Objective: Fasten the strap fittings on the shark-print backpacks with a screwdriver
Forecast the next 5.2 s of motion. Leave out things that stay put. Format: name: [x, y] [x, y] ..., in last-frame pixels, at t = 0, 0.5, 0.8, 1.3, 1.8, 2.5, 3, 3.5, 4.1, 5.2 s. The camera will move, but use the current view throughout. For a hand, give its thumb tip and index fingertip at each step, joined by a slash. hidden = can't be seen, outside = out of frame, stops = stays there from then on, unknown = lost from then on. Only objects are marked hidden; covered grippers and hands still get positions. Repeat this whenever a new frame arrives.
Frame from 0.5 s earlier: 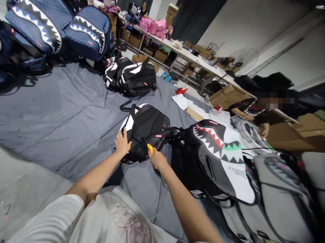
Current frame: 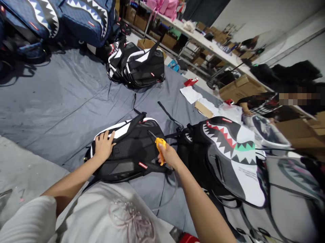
black and white shark-print backpack: [128, 150] [124, 152] [140, 150] [142, 150] [145, 151] [152, 153] [147, 149] stops
orange air blow gun: [160, 146] [150, 155] [155, 159] [175, 162] [181, 205] [174, 204] [142, 203] [133, 189] [142, 190] hidden
left hand: [114, 143]/[114, 133] [116, 140]/[117, 144] [122, 138]/[122, 144] [129, 154]/[132, 145] [138, 162]/[137, 163] [132, 152]/[131, 145] [122, 145]/[124, 147] [125, 144]/[126, 147] [124, 143]/[124, 152] [127, 146]/[127, 152]
right hand: [159, 146]/[158, 149] [155, 151]/[156, 155] [154, 155]/[153, 160] [171, 163]/[172, 165] [185, 203]/[180, 202] [174, 206]/[174, 205] [140, 208]/[142, 211] [130, 192]/[133, 192] [139, 194]/[141, 197] unknown

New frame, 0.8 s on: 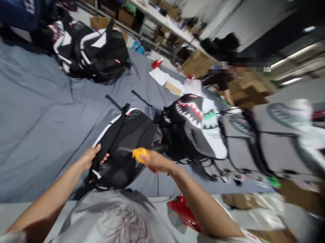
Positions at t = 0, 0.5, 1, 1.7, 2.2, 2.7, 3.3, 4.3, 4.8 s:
black and white shark-print backpack: [124, 150] [126, 149] [129, 149] [137, 149] [131, 146] [132, 146] [133, 149] stops
orange air blow gun: [141, 155] [159, 151] [172, 186] [167, 186] [140, 198] [128, 190] [137, 186] hidden hidden
left hand: [102, 145]/[104, 151] [114, 159]/[115, 149] [125, 163]/[125, 163] [116, 157]/[113, 150] [104, 153]/[106, 153] [107, 150]/[109, 153] [105, 150]/[108, 159] [110, 153]/[112, 158] [118, 177]/[117, 159]
right hand: [138, 152]/[139, 156] [156, 153]/[157, 153] [175, 183]/[171, 183] [167, 189]/[167, 186] [140, 204]/[142, 205] [127, 195]/[129, 193] [135, 191]/[138, 192] unknown

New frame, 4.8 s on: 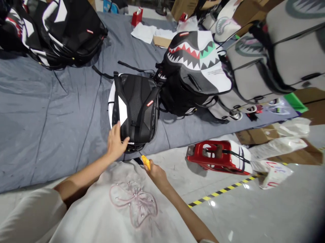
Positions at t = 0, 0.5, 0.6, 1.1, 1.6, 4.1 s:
black and white shark-print backpack: [134, 111] [134, 104] [134, 105] [139, 101] [144, 100] hidden
left hand: [130, 137]/[124, 124] [140, 136]/[146, 122] [140, 136]/[146, 122] [149, 138]/[156, 130] [158, 133]/[155, 134] [235, 135]/[227, 136]

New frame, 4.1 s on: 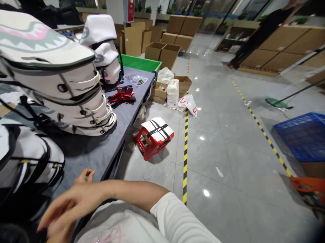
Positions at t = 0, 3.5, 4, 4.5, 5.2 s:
left hand: [91, 170]/[93, 173] [149, 108]/[150, 105] [148, 107]/[150, 108] [149, 106]/[151, 107] [145, 91]/[144, 98]
right hand: [49, 228]/[54, 212] [148, 104]/[149, 105] [148, 108]/[147, 108] [149, 105]/[150, 105] unknown

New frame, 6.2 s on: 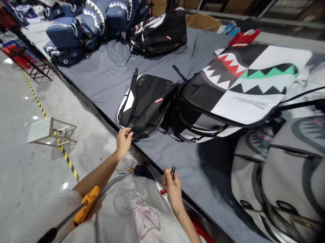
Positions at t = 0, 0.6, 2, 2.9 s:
black and white shark-print backpack: [146, 106] [148, 101] stops
small red and black thread snips: [172, 175] [147, 140] [138, 136] [139, 132]
left hand: [130, 133]/[130, 130] [142, 123]/[146, 124] [141, 128]/[139, 129] [144, 126]/[142, 127]
right hand: [166, 169]/[164, 173] [144, 137]/[145, 136] [137, 134]/[140, 132] [138, 133]/[142, 131]

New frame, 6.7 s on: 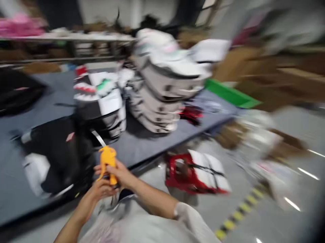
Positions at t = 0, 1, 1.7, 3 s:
black and white shark-print backpack: [58, 157] [18, 161] [30, 156] [29, 155]
orange air blow gun: [108, 164] [94, 175] [84, 178] [91, 177]
left hand: [113, 184]/[117, 182] [69, 167]/[70, 164] [39, 176]/[50, 174] [25, 173]/[39, 169]
right hand: [104, 170]/[100, 166] [95, 178]/[100, 178] [81, 185]/[86, 178] [92, 182]/[97, 182]

